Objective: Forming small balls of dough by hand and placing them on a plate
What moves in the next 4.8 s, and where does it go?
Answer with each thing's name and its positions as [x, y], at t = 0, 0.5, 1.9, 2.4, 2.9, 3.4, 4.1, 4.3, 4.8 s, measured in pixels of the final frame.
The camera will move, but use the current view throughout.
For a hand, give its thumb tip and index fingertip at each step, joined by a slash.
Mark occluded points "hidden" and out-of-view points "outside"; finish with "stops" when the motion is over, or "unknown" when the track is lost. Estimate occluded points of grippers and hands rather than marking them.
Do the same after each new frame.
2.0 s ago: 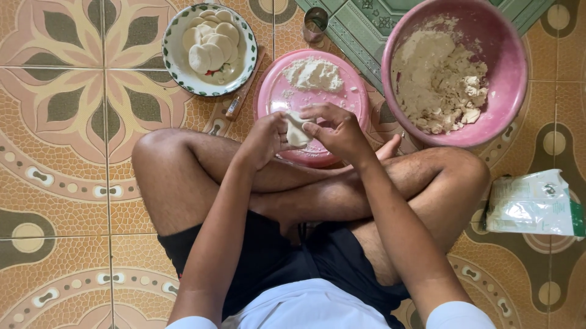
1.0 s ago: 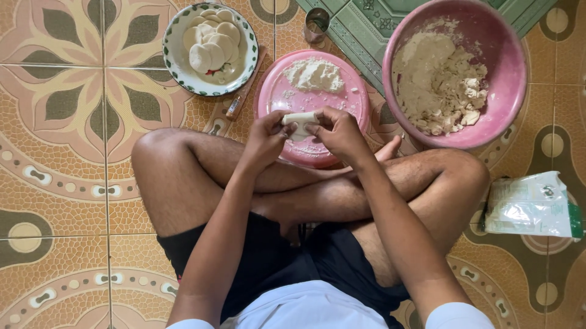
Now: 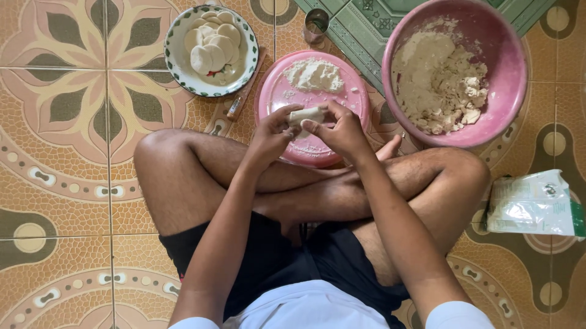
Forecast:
left hand: [304, 128]/[302, 104] [305, 124]/[305, 115] [307, 130]/[300, 114] [296, 118]/[301, 119] [295, 118]/[296, 122] [300, 124]/[292, 104] [302, 126]/[299, 114] [300, 119]/[301, 104] [304, 124]/[302, 118]
right hand: [304, 125]/[314, 111] [311, 120]/[316, 110] [307, 119]/[308, 116] [308, 121]/[310, 117] [300, 131]/[309, 104] [307, 126]/[307, 120] [304, 129]/[309, 129] [306, 125]/[310, 126] [311, 115]/[312, 118]

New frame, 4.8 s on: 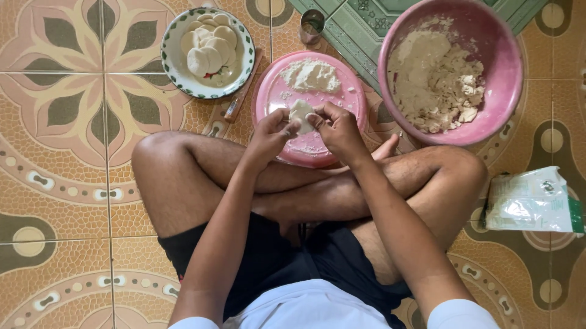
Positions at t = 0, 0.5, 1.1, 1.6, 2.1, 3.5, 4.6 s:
left hand: [301, 124]/[299, 118] [303, 125]/[300, 116] [308, 132]/[300, 127] [305, 129]/[302, 126] [290, 116]/[292, 121] [296, 120]/[298, 117] [300, 123]/[295, 114]
right hand: [308, 115]/[309, 118] [304, 121]/[306, 121] [302, 121]/[307, 118] [308, 119]/[312, 114] [299, 127]/[301, 109] [306, 121]/[308, 122] [306, 119]/[307, 120]

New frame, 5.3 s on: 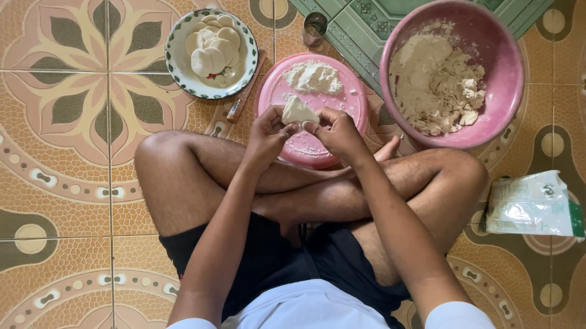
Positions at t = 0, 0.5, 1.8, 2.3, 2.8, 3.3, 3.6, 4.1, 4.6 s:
small piece of white dough: [299, 112] [303, 121] [306, 128] [305, 123] [301, 121] [294, 128] [294, 127] [297, 124] [300, 121]
left hand: [301, 126]/[294, 111] [308, 134]/[302, 123] [304, 131]/[304, 131] [302, 128]/[302, 119] [295, 122]/[294, 117] [284, 110]/[289, 118] [290, 117]/[291, 114] [295, 124]/[291, 117] [296, 121]/[295, 118]
right hand: [303, 125]/[310, 126] [303, 124]/[308, 123] [306, 121]/[308, 121] [305, 122]/[309, 110] [309, 119]/[312, 98] [301, 123]/[296, 122] [301, 120]/[306, 105] [303, 133]/[307, 125] [305, 120]/[306, 122]

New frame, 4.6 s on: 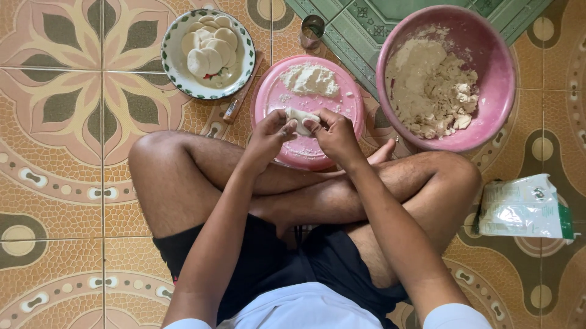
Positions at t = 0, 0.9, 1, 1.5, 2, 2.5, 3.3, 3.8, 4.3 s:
left hand: [296, 121]/[295, 118] [302, 125]/[291, 98] [301, 125]/[298, 116] [307, 129]/[302, 120] [301, 127]/[301, 118] [301, 128]/[302, 125] [299, 125]/[300, 121] [282, 113]/[293, 123] [293, 120]/[295, 117]

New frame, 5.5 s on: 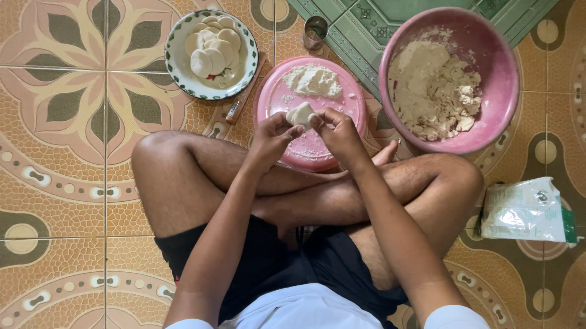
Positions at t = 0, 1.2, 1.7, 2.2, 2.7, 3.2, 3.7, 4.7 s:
small piece of white dough: [300, 115] [306, 122] [304, 123] [300, 126] [302, 120] [300, 122] [301, 123] [305, 127]
left hand: [302, 129]/[297, 121] [302, 126]/[299, 106] [299, 123]/[295, 114] [291, 115]/[293, 112] [304, 121]/[290, 100] [301, 129]/[297, 124] [303, 137]/[298, 128] [303, 131]/[304, 126]
right hand: [310, 120]/[308, 121] [306, 119]/[310, 120] [306, 127]/[310, 115] [298, 130]/[303, 108] [309, 121]/[310, 121] [308, 121]/[308, 123] [300, 126]/[303, 123] [302, 128]/[307, 124]

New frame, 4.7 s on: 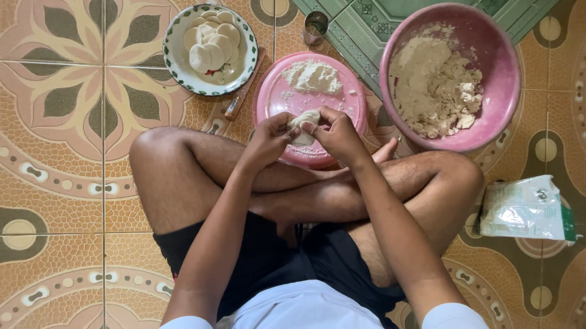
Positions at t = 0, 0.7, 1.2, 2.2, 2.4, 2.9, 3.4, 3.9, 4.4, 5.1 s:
small piece of white dough: [304, 126] [295, 125] [299, 120] [297, 116] [300, 116] [303, 112] [308, 119] [306, 119] [296, 123] [301, 122]
left hand: [302, 130]/[303, 125] [293, 120]/[290, 118] [294, 118]/[291, 114] [302, 127]/[294, 128] [295, 119]/[297, 116] [303, 128]/[301, 114] [309, 139]/[304, 116] [306, 131]/[302, 123] [290, 120]/[290, 123] [300, 122]/[298, 119]
right hand: [301, 127]/[306, 123] [304, 126]/[302, 116] [304, 124]/[307, 122] [304, 123]/[305, 120] [309, 115]/[308, 122] [314, 111]/[313, 112] [304, 118]/[307, 118] [313, 112]/[311, 115] [303, 122]/[300, 107] [304, 125]/[308, 121]

